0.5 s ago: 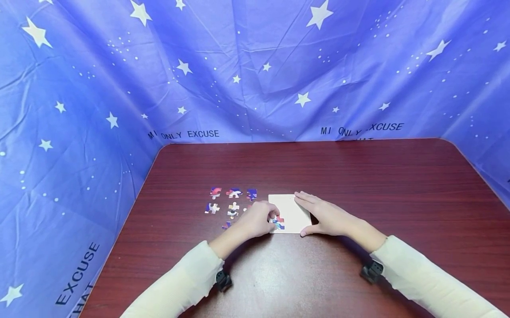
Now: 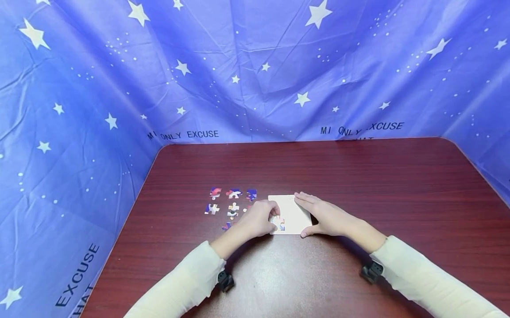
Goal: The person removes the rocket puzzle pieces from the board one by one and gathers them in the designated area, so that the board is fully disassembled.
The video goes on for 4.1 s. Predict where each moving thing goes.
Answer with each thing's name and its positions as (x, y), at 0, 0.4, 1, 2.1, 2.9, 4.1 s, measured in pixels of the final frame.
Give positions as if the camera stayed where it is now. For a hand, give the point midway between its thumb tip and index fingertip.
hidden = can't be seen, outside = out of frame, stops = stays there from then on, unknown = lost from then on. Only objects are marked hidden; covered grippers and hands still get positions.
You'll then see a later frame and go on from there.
colorful jigsaw puzzle piece: (279, 224) (280, 224) (276, 225) (238, 222) (210, 227) hidden
left hand: (280, 224) (280, 220) (278, 220) (239, 216) (211, 223) unknown

